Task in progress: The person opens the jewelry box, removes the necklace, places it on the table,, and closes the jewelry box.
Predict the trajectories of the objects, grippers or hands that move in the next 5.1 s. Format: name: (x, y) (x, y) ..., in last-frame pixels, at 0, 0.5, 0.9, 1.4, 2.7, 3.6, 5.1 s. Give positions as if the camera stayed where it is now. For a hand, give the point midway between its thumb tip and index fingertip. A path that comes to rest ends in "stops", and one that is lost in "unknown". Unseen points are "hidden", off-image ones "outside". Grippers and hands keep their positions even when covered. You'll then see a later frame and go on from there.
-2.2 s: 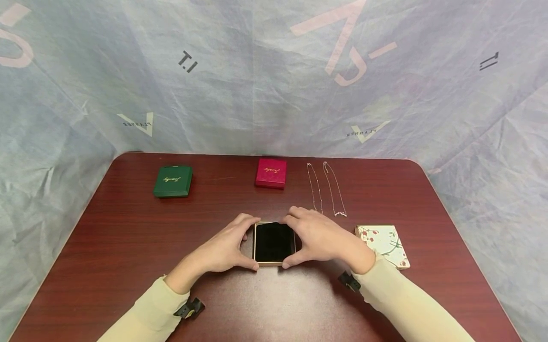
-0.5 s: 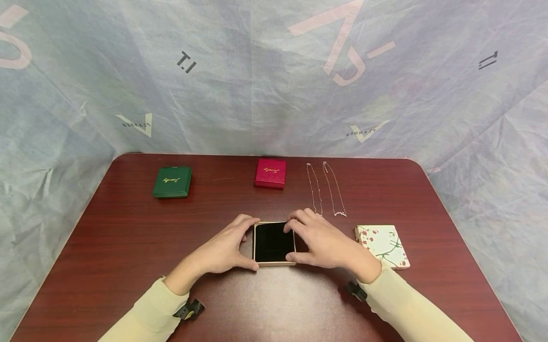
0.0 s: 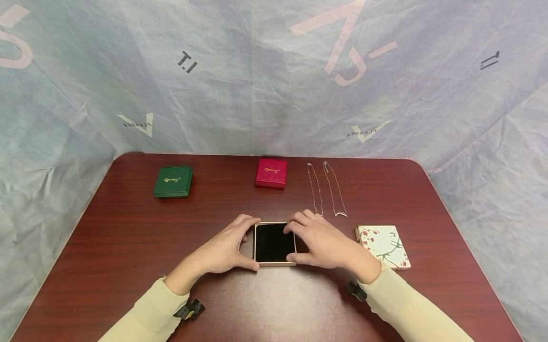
cream floral box lid: (384, 246) (384, 246) (384, 246) (384, 246) (382, 248) (366, 240) (282, 236)
right hand: (287, 246) (287, 247) (285, 247) (296, 239) (380, 250) (368, 241) (283, 236)

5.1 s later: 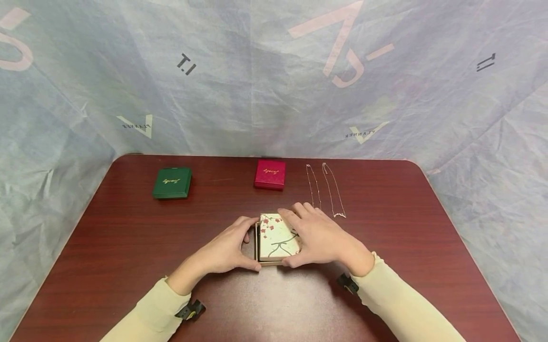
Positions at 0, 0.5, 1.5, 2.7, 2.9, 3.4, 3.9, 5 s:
left hand: (261, 243) (259, 243) (260, 243) (262, 244) (262, 243) (262, 243) (262, 242) (258, 228)

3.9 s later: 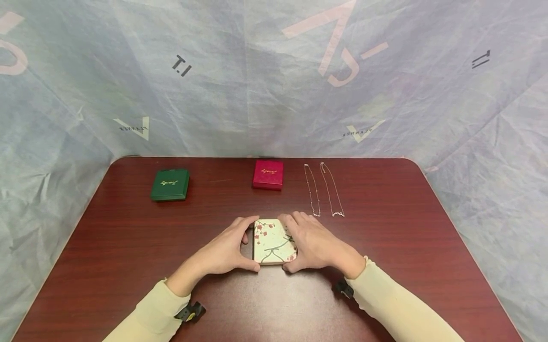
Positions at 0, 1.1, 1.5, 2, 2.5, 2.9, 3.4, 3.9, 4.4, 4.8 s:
cream floral box lid: (276, 241) (275, 230) (274, 229) (271, 228) (262, 224) (253, 216) (235, 201) (225, 183) (227, 176) (227, 176)
left hand: (260, 242) (257, 228) (255, 228) (253, 227) (244, 222) (234, 216) (218, 200) (207, 183) (210, 175) (211, 173)
right hand: (282, 245) (281, 233) (280, 230) (281, 228) (285, 231) (291, 235) (294, 242) (293, 250) stops

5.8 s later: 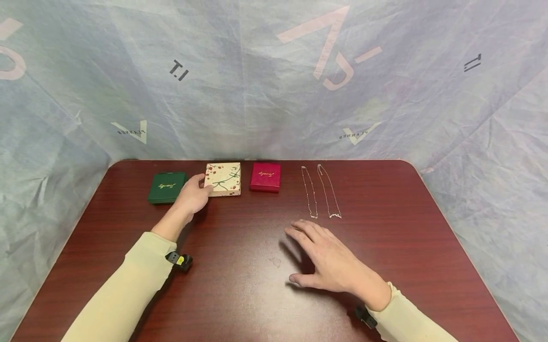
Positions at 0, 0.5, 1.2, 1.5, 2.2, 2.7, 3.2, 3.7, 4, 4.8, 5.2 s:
green box lid with gold lettering: (168, 186) (168, 186) (168, 186) (168, 186) (170, 187) (171, 188) (186, 195) (216, 211) (235, 221) (272, 247) (279, 248)
left hand: (207, 179) (202, 174) (169, 181) (167, 185) (167, 188) (170, 189) (183, 197) (213, 211) (233, 223) (269, 247) (274, 250)

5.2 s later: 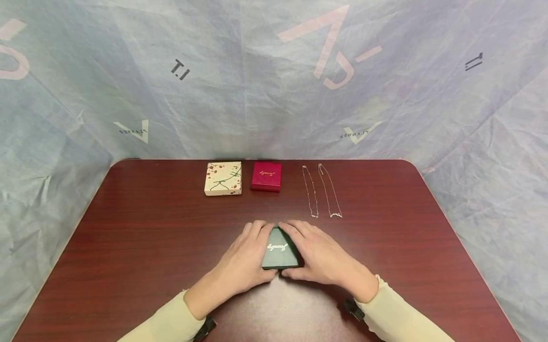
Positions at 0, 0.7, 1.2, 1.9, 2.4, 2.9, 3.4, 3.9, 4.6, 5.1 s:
green box lid with gold lettering: (279, 247) (280, 244) (281, 242) (280, 235) (280, 232) (280, 230) (280, 230) (280, 230) (281, 230) (285, 228)
left hand: (275, 249) (270, 245) (269, 243) (268, 236) (267, 233) stops
right hand: (281, 249) (283, 246) (283, 244) (278, 236) (279, 234) (279, 233) (278, 232) (279, 233) (279, 232) (284, 231)

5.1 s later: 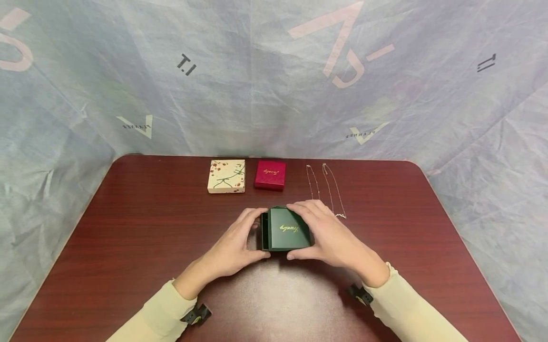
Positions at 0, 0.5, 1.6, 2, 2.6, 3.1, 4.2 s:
green box lid with gold lettering: (290, 228) (309, 227) (347, 230) (363, 235) (378, 240) (384, 243) (386, 246)
green jewelry box base with black insert: (279, 232) (278, 231) (275, 243) (274, 245) stops
left hand: (269, 232) (268, 232) (266, 243) (266, 247) stops
right hand: (289, 231) (306, 229) (346, 232) (361, 237) (377, 242) (383, 246) (384, 246)

